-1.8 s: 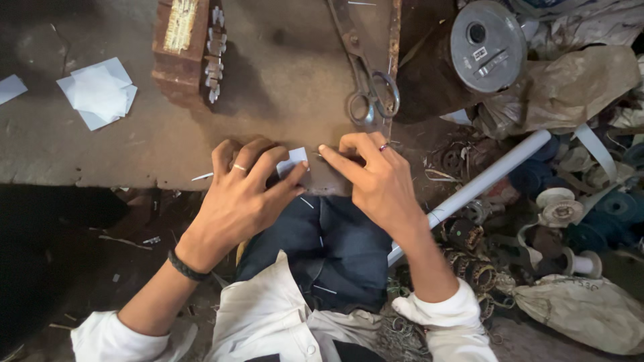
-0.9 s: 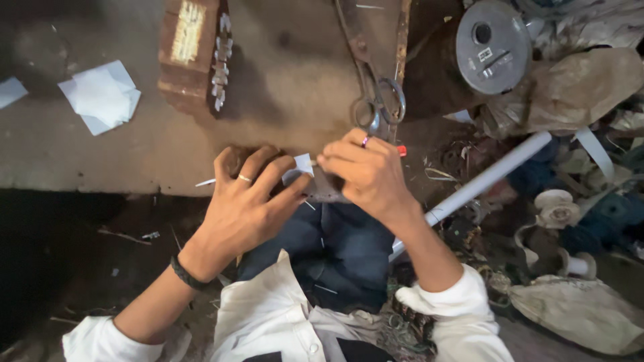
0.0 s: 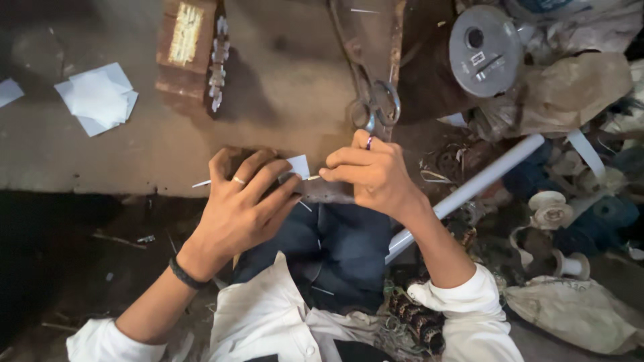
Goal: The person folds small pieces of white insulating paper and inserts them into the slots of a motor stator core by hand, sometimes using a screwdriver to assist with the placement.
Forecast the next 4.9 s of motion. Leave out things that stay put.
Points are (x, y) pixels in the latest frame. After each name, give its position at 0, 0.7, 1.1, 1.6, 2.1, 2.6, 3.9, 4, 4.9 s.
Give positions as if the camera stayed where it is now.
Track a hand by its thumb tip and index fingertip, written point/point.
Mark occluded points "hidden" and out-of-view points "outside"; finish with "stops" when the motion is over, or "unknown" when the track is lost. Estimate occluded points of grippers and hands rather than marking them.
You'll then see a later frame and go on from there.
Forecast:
small white folded insulating paper: (296, 168) (290, 159) (292, 159) (305, 178) (315, 198) (326, 212) (341, 220) (341, 220) (325, 214)
red-handled screwdriver: (352, 165) (325, 107) stops
left hand: (294, 196)/(294, 176) (293, 173)/(281, 143) (294, 173)/(283, 129) (291, 196)/(299, 184) (316, 206)/(313, 182) (322, 213)/(325, 200) (333, 225)/(338, 215) (335, 225)/(338, 216) (327, 219)/(318, 208)
right hand: (339, 171)/(325, 170) (310, 124)/(295, 105) (305, 172)/(304, 140) (329, 180)/(324, 162) (328, 203)/(330, 187) (347, 212)/(335, 203) (344, 216)/(345, 214) (344, 216)/(346, 216) (341, 217)/(341, 210)

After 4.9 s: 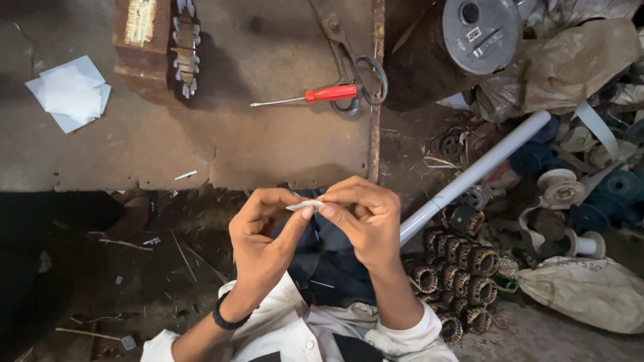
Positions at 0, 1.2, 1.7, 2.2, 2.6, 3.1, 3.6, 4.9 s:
small white folded insulating paper: (306, 205) (318, 223) (318, 223) (311, 221) (307, 211) (307, 211) (305, 212) (300, 201)
left hand: (308, 210)/(298, 199) (316, 222)/(314, 217) (315, 221)/(310, 220) (308, 213)/(303, 214) (299, 198)/(295, 200) (304, 199)/(302, 195) (304, 198)/(299, 197) (290, 192)/(292, 189)
right hand: (323, 207)/(323, 200) (327, 211)/(331, 211) (326, 213)/(328, 211) (315, 216)/(320, 210) (323, 205)/(315, 202) (320, 198)/(321, 196) (315, 204)/(318, 194) (311, 196)/(314, 197)

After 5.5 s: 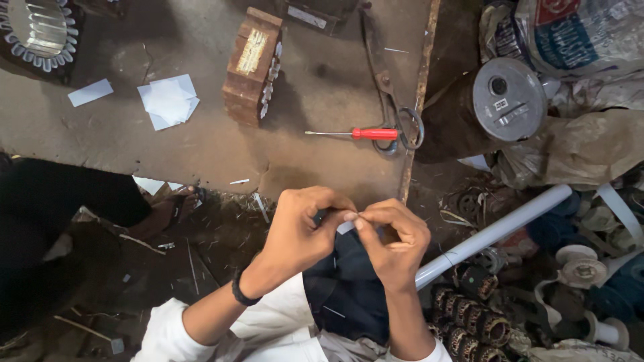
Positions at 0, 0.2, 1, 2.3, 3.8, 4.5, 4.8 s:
small white folded insulating paper: (346, 226) (350, 218) (329, 190) (322, 176) stops
red-handled screwdriver: (352, 134) (352, 134) (352, 134) (383, 184) (380, 176) stops
left hand: (351, 213)/(351, 210) (347, 208)/(350, 204) (329, 181)/(332, 177) (325, 196)/(327, 173) stops
right hand: (359, 218)/(362, 217) (361, 216)/(361, 213) (370, 193)/(370, 185) (382, 194)/(365, 176) (365, 182)/(351, 173) (363, 183)/(351, 178) (364, 186)/(351, 179)

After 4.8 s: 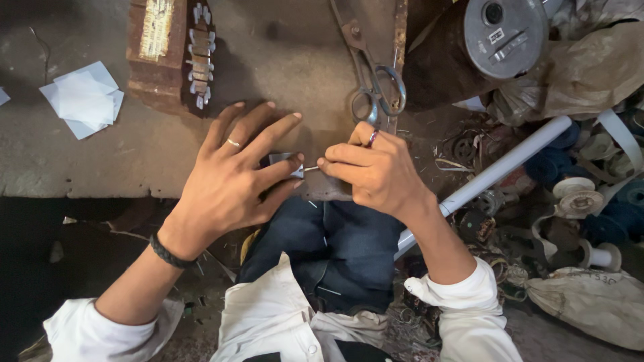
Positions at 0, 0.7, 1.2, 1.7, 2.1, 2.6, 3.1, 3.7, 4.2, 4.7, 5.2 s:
small white folded insulating paper: (289, 166) (286, 164) (287, 166) (286, 164) (283, 167) (277, 197) (282, 158) (278, 163) (277, 176) (258, 172) (255, 179)
red-handled screwdriver: (354, 160) (350, 160) (354, 155) (351, 154) (335, 136) (280, 58) stops
pile of white paper pieces: (82, 100) (82, 100) (82, 100) (82, 100) (82, 100) (82, 100) (82, 100) (140, 149) (157, 145) (175, 157) (175, 157)
rusty stator core with paper inserts: (170, 51) (170, 51) (170, 51) (170, 51) (170, 51) (170, 51) (170, 51) (170, 51) (170, 51) (170, 51) (126, 16)
left hand: (296, 185)/(294, 164) (293, 185)/(294, 161) (295, 199)/(300, 173) (294, 199)/(298, 172) (281, 207)/(279, 161) (270, 206)/(267, 193) (88, 100)/(46, 59) (179, 153)/(151, 122) (214, 153)/(172, 118) (180, 137)/(91, 96) (142, 40)/outside
right hand: (339, 169)/(323, 163) (348, 165)/(326, 163) (339, 163)/(323, 156) (338, 157)/(321, 152) (333, 133)/(317, 123) (291, 192)/(277, 167) (298, 159)/(294, 151) (290, 163)/(287, 155) (288, 170)/(288, 167) (272, 167)/(267, 163) (268, 172)/(263, 168)

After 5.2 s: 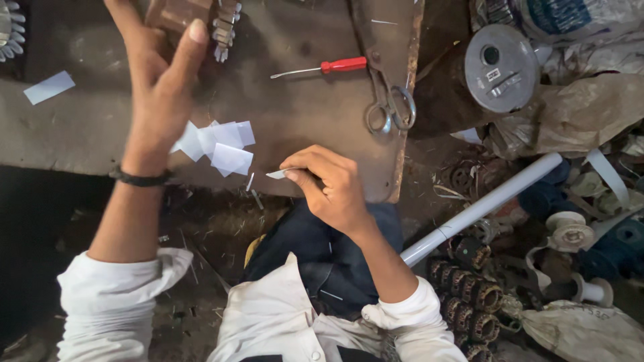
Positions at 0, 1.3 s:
left hand: (201, 36)/outside (227, 156)/(210, 121)

